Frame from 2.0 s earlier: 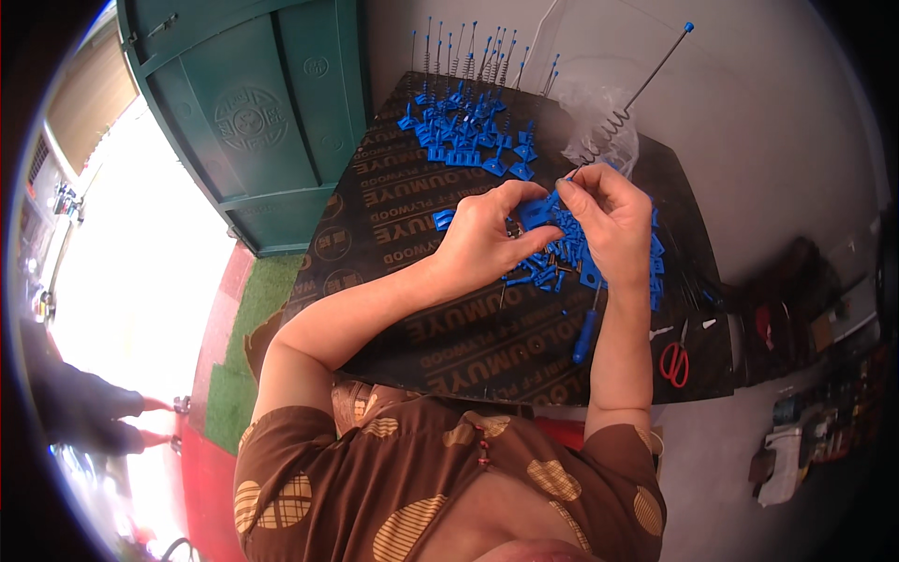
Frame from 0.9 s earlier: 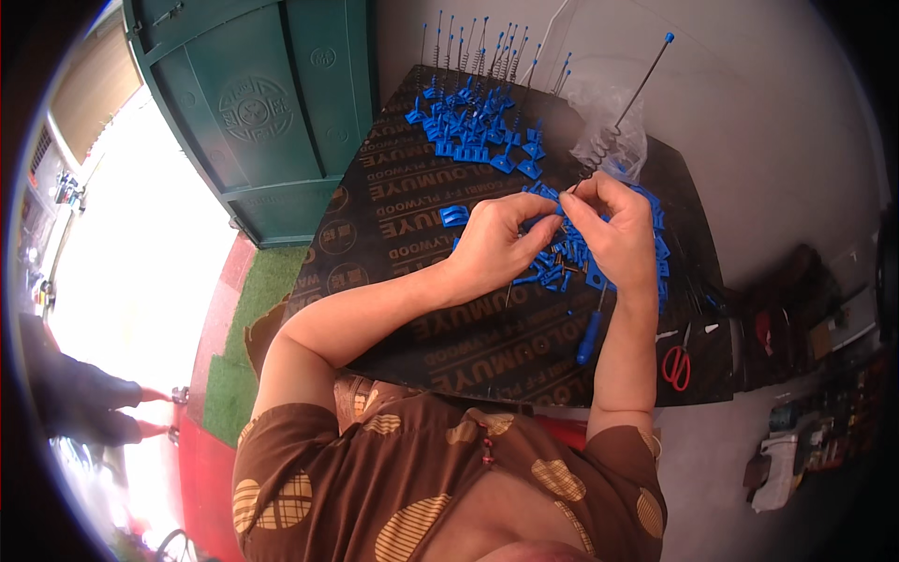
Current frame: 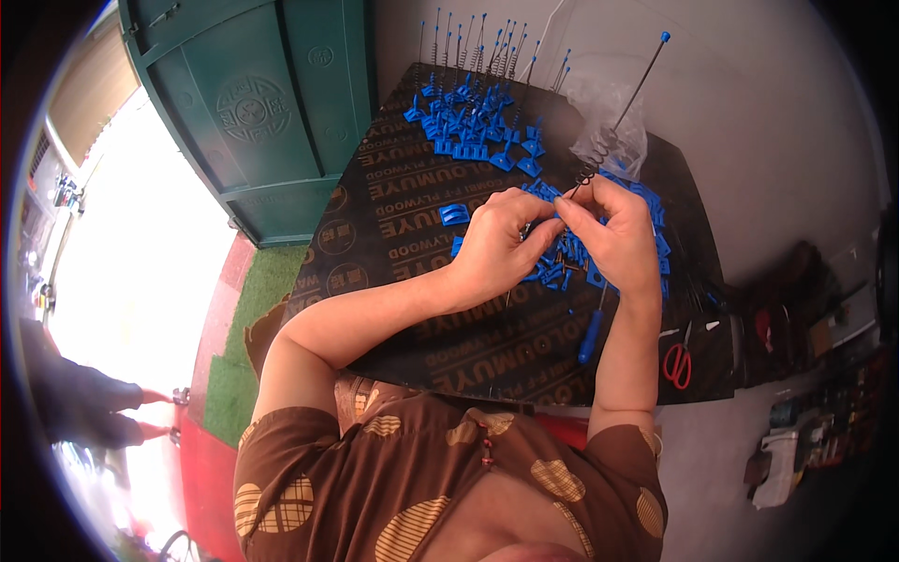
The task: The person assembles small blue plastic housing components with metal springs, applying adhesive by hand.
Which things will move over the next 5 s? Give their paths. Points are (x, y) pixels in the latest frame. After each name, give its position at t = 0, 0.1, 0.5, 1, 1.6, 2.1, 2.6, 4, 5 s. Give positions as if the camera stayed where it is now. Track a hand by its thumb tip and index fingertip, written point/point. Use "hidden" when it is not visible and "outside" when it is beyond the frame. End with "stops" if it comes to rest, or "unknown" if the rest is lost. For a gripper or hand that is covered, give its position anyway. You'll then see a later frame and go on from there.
black spring rod with blue tip: (614, 126) (615, 130) (623, 138) (621, 138) (655, 143) (668, 145) (628, 153) (547, 251) (564, 203)
blue plastic base with stem: (442, 146) (442, 146) (442, 146) (442, 146) hidden hidden (469, 251) (498, 292) (498, 292)
left hand: (553, 226)/(552, 214) (553, 227)/(553, 216) (555, 236)/(556, 226) (548, 243)/(559, 222) (459, 161)/(466, 132) (457, 173)/(459, 162) (469, 249)/(478, 242) (467, 115)/(469, 80) (506, 258)/(509, 251)
right hand: (561, 201)/(573, 212) (562, 203)/(574, 214) (566, 211)/(575, 218) (567, 213)/(577, 220) (595, 207)/(603, 217) (604, 206)/(610, 214) (576, 217)/(583, 224) (509, 278)/(514, 279) (529, 255)/(533, 260)

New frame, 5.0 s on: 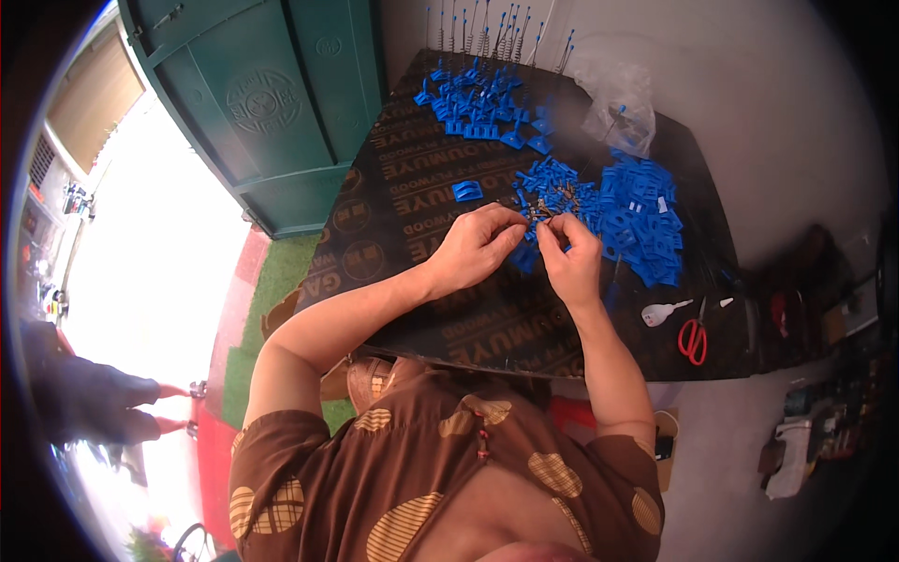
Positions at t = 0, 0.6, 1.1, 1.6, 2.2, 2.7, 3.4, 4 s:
black spring rod with blue tip: (575, 176) (574, 190) (569, 188) (554, 174) (563, 188) (555, 173) (560, 188) (562, 195)
blue plastic base with stem: (524, 257) (513, 257) (512, 255) (509, 254) (508, 263) stops
left hand: (519, 230)/(522, 224) (514, 250)/(514, 244) (512, 262)/(513, 259) (513, 254)/(513, 256) (516, 262)/(520, 264) (512, 255)/(524, 263) (513, 265)/(513, 262) (509, 266)/(506, 260)
right hand: (541, 227)/(546, 233) (530, 230)/(536, 236) (537, 231)/(531, 231) (533, 232)/(527, 231) (528, 238)/(530, 251) (534, 237)/(525, 251) (524, 244)/(522, 248) (516, 249)/(522, 255)

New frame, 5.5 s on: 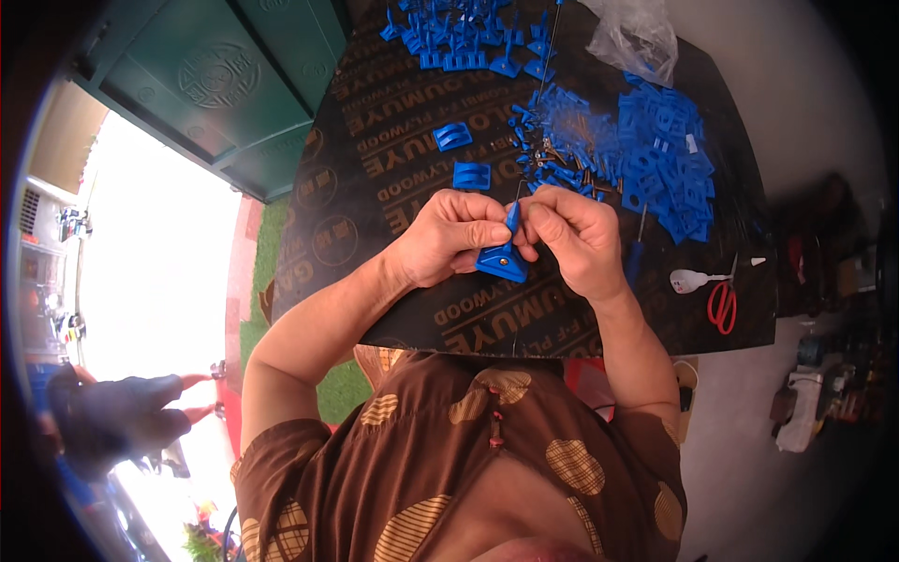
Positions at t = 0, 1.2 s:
black spring rod with blue tip: (539, 110) (381, 19)
blue plastic base with stem: (503, 257) (400, 84)
left hand: (505, 228)/(517, 235) (399, 78)/(393, 72)
right hand: (534, 210)/(519, 222) (546, 187)/(530, 198)

